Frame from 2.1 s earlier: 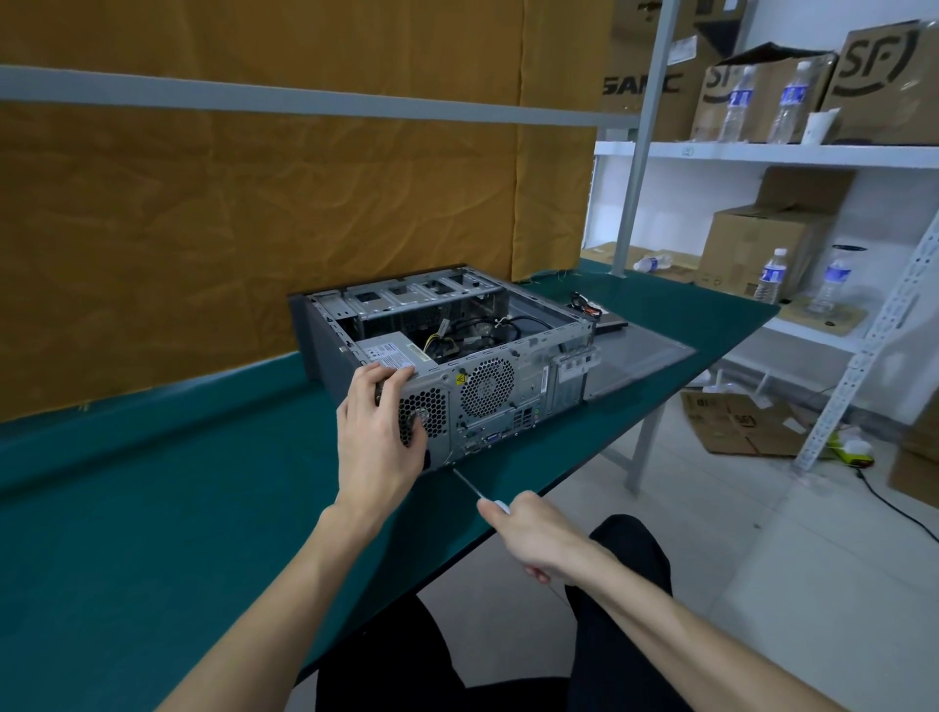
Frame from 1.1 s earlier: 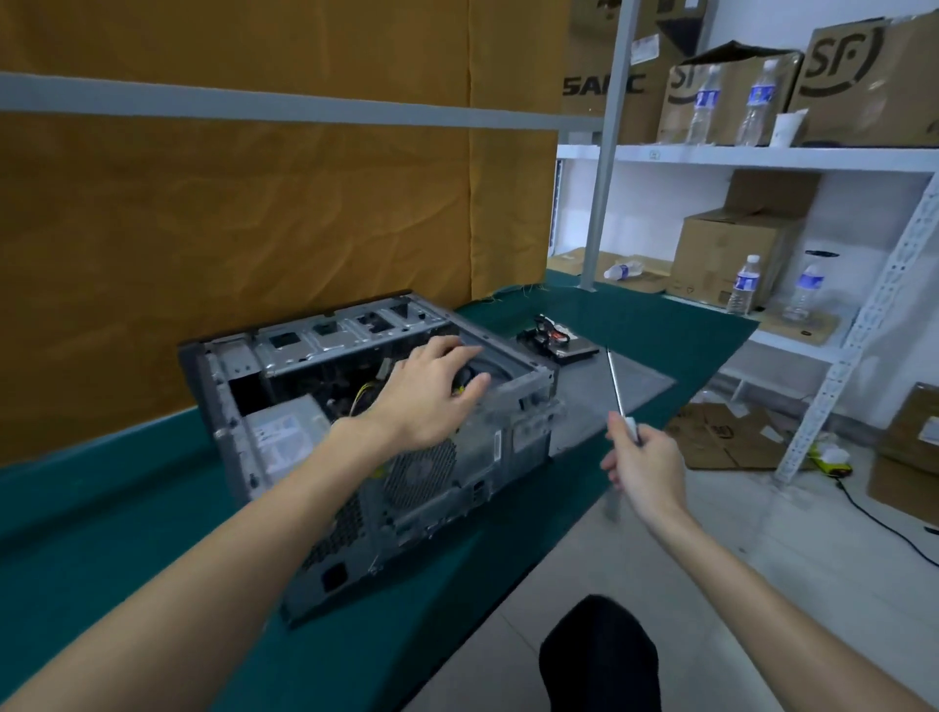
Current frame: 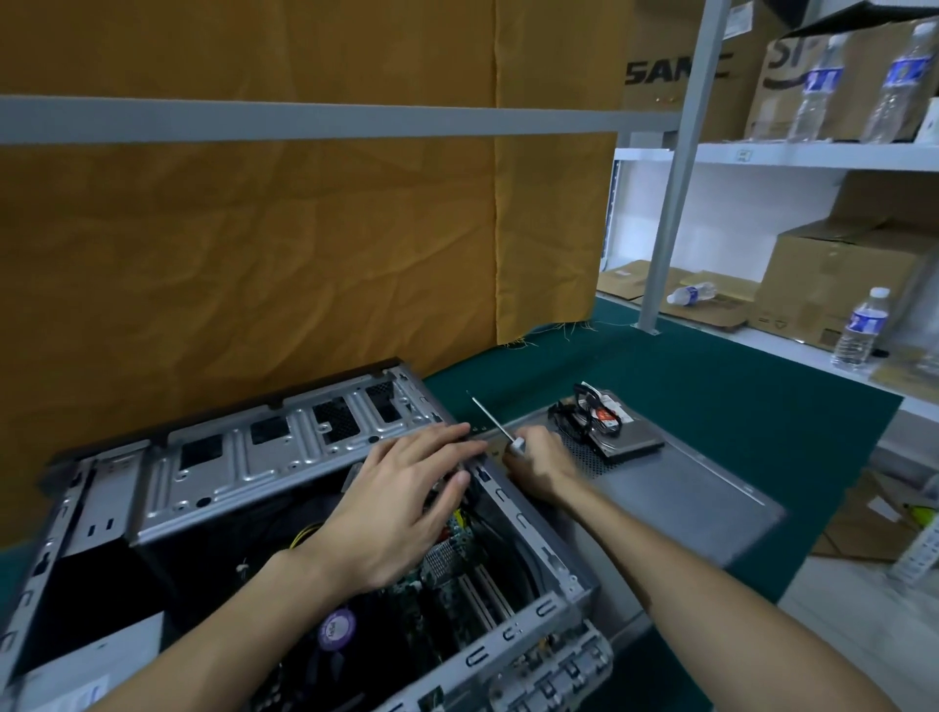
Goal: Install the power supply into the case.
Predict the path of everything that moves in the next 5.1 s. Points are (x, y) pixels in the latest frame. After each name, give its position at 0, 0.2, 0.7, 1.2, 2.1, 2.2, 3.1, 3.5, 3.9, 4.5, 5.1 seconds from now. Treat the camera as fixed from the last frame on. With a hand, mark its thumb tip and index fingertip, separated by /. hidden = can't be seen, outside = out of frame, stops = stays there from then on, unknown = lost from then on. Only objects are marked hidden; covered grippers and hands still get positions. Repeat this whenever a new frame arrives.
grey and white screwdriver: (515, 442) (500, 437) (529, 422) (544, 641) outside outside outside outside outside outside outside
small metal screw: hidden hidden (483, 418) (452, 618) outside outside outside outside outside outside outside
left hand: (465, 467)/(486, 434) (466, 470)/(488, 434) (470, 450)/(477, 412) (432, 643)/(455, 600) outside outside outside outside outside outside outside
right hand: (512, 453)/(511, 464) (504, 451)/(497, 459) (487, 421)/(487, 424) (436, 663)/(428, 639) outside outside outside outside outside outside outside

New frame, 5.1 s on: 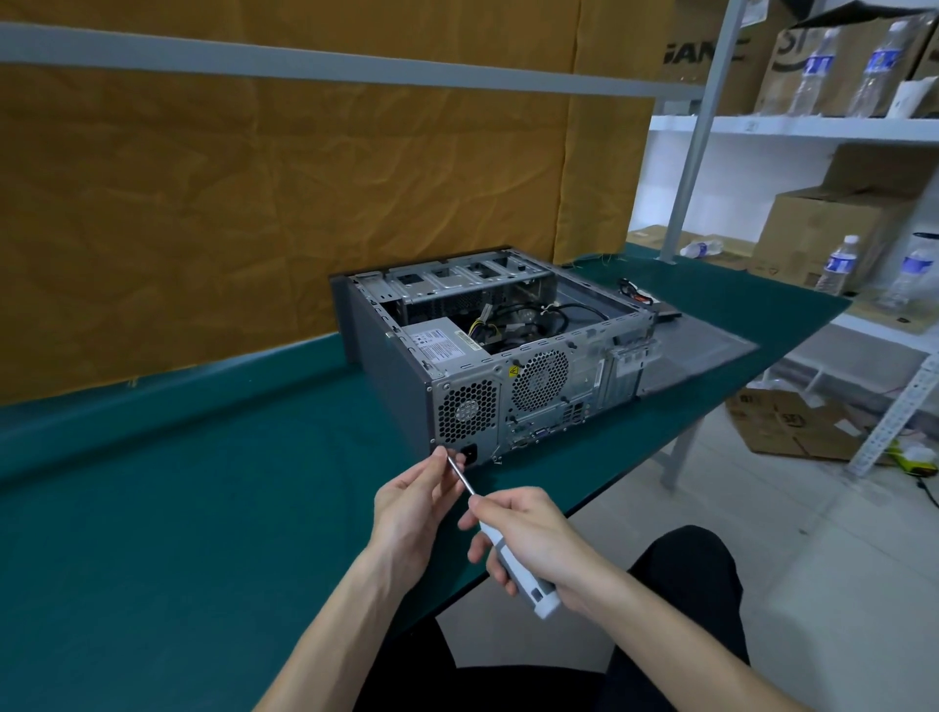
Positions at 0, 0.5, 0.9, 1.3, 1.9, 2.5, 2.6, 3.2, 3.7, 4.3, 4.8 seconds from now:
grey and white screwdriver: (497, 537) (493, 527) (490, 529) (492, 528) (494, 533) (497, 519) (490, 537) (492, 519) (487, 537) (494, 530) (500, 538)
left hand: (444, 453)/(460, 459) (458, 453)/(467, 460) (470, 456)/(479, 463) (470, 460)/(480, 470) (465, 464)/(485, 469) (472, 459)/(486, 475) (468, 467)/(491, 473) (473, 468)/(486, 478) (445, 462)/(475, 469) (444, 446)/(459, 468) (439, 446)/(410, 395)
right hand: (472, 498)/(465, 529) (465, 536)/(491, 518) (460, 537)/(493, 527) (469, 536)/(500, 530) (482, 506)/(482, 534) (486, 510)/(497, 531) (484, 508)/(482, 539) (477, 513)/(491, 528) (480, 496)/(467, 537) (470, 500)/(488, 511) (468, 501)/(483, 506)

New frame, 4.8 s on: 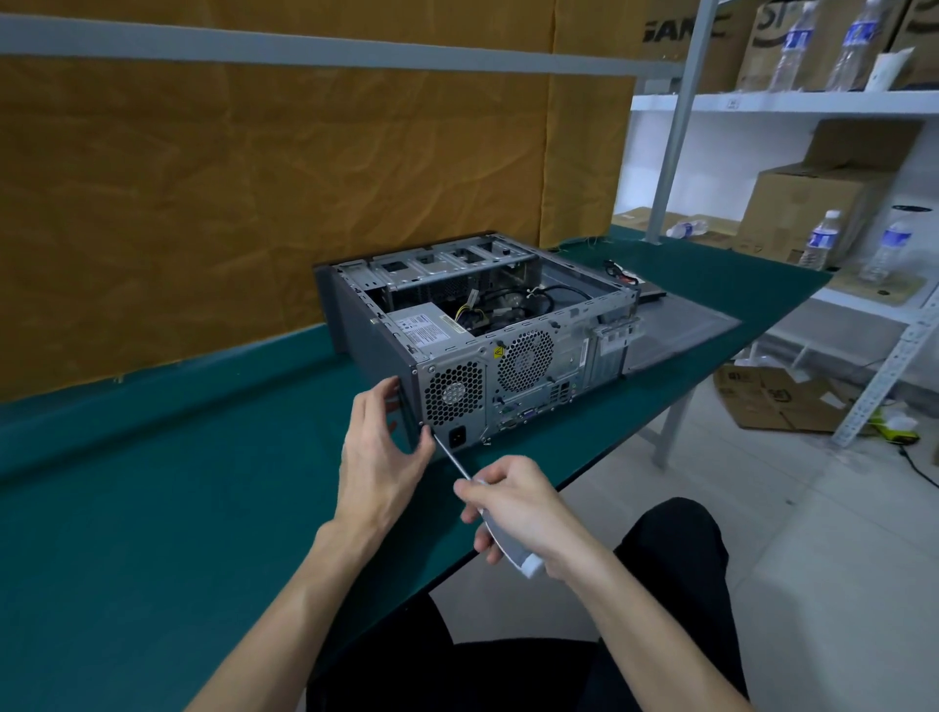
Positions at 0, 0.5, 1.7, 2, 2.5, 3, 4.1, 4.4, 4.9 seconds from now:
grey and white screwdriver: (489, 514) (561, 512) (575, 533) (561, 531) (561, 530) (573, 509) (534, 498) (533, 493) (541, 491)
small metal screw: hidden hidden hidden (487, 439) (488, 455) (489, 463) (488, 417) (488, 415) (495, 423)
left hand: (427, 428)/(397, 380) (467, 452)/(449, 468) (485, 443)/(488, 444) (475, 447)/(485, 444) (476, 450)/(489, 454) (481, 450)/(491, 465) (490, 412)/(505, 412) (489, 409)/(507, 410) (495, 414)/(511, 420)
right hand: (456, 480)/(472, 484) (522, 475)/(521, 485) (540, 505)/(533, 518) (535, 497)/(522, 516) (532, 501)/(516, 514) (544, 496)/(542, 513) (509, 462)/(500, 485) (504, 458)/(497, 480) (508, 465)/(513, 478)

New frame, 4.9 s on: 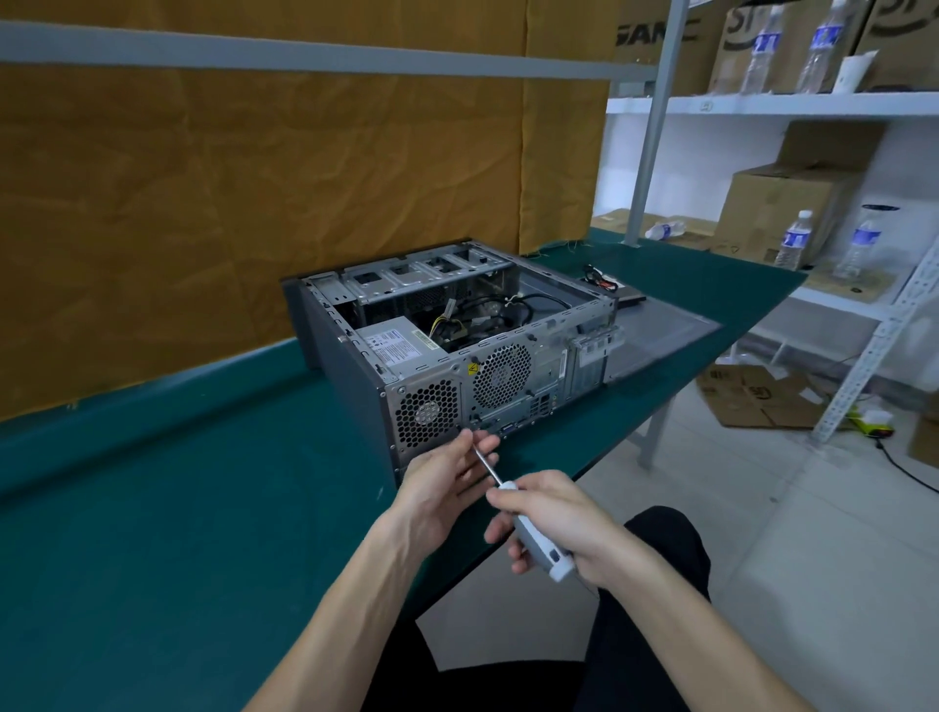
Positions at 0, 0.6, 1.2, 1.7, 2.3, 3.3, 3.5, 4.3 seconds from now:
grey and white screwdriver: (521, 514) (512, 494) (516, 484) (520, 482) (515, 494) (519, 478) (518, 495) (526, 491)
left hand: (472, 432)/(489, 437) (483, 434)/(497, 449) (445, 430)/(419, 359) (443, 436)/(418, 359) stops
right hand: (485, 488)/(492, 501) (489, 501)/(510, 493) (499, 486)/(513, 486) (502, 484)/(526, 481) (502, 469)/(509, 499) (498, 484)/(524, 482) (502, 465)/(499, 504) (504, 465)/(497, 493)

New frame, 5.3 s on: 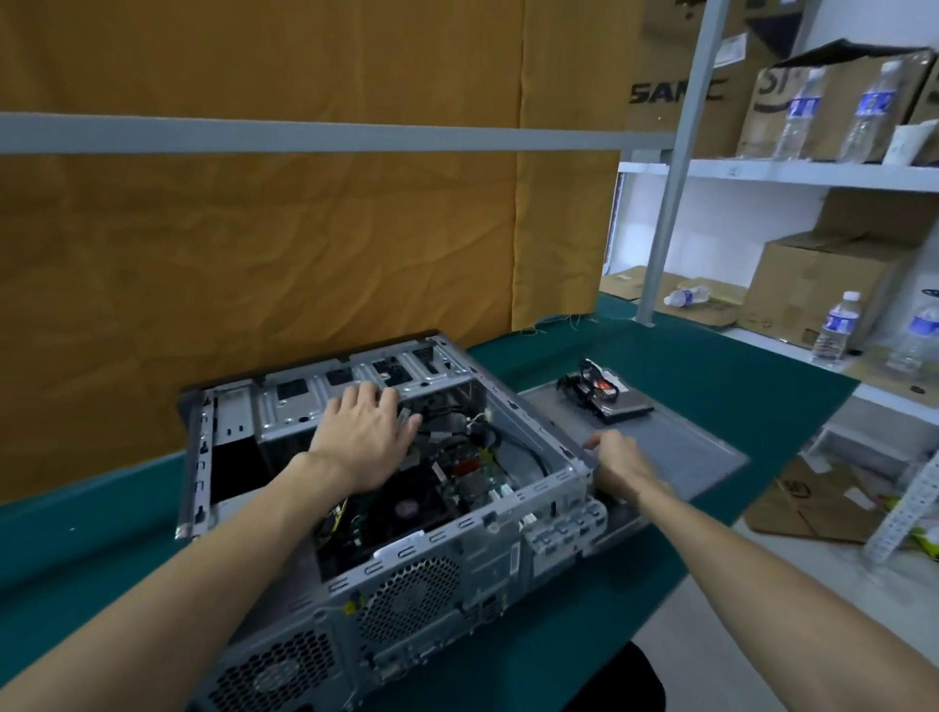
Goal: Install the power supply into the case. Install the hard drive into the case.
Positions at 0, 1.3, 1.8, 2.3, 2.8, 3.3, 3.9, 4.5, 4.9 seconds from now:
hard drive with red sticker: (613, 399) (613, 399) (594, 385) (516, 339) (422, 375) (419, 380) (409, 380) (439, 374) (440, 381)
left hand: (417, 413)/(390, 404) (432, 400)/(423, 385) (434, 397)/(424, 385) (433, 380)/(424, 383) (377, 346)/(385, 352) (400, 356)/(398, 357) (390, 342)/(390, 340) (441, 388)/(443, 347) (395, 379)/(382, 342)
right hand: (598, 465)/(587, 462) (560, 428)/(544, 398) (576, 398)/(610, 383) (497, 361)/(521, 336) (409, 376)/(446, 341) (431, 371)/(434, 370) (425, 366)/(421, 358) (455, 366)/(432, 383) (468, 385)/(456, 348)

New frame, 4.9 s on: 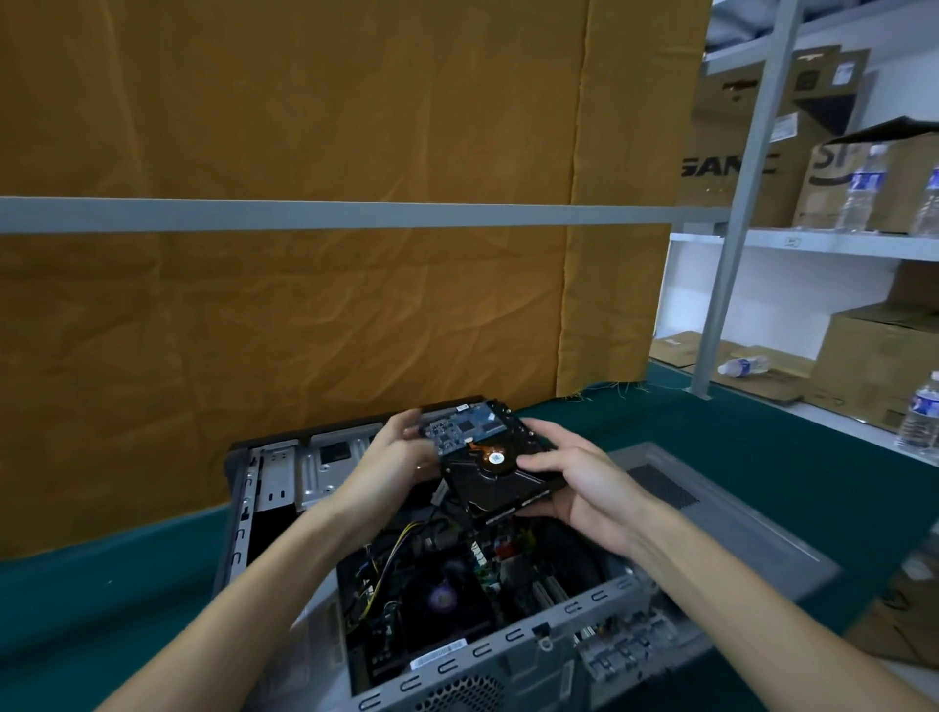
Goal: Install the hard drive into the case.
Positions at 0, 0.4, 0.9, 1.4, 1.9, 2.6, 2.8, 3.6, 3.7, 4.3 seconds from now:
hard drive with red sticker: (489, 460) (486, 463) (503, 490) (500, 465) (506, 525) (490, 519) (492, 508) (506, 495) (506, 489) (484, 475)
left hand: (441, 453)/(429, 412) (439, 445)/(440, 433) (467, 449)/(469, 485) (466, 451)/(485, 474) (461, 513)/(484, 545) (445, 495)/(463, 518) (443, 486)/(463, 505) (453, 481)/(474, 493) (466, 483)/(479, 492) (479, 490)/(450, 444)
right hand: (517, 466)/(506, 424) (513, 482)/(505, 435) (498, 434)/(502, 437) (524, 429)/(518, 439) (533, 546)/(519, 517) (512, 541)/(509, 485) (512, 527)/(503, 465) (517, 509)/(515, 457) (519, 497)/(519, 455) (490, 470)/(496, 428)

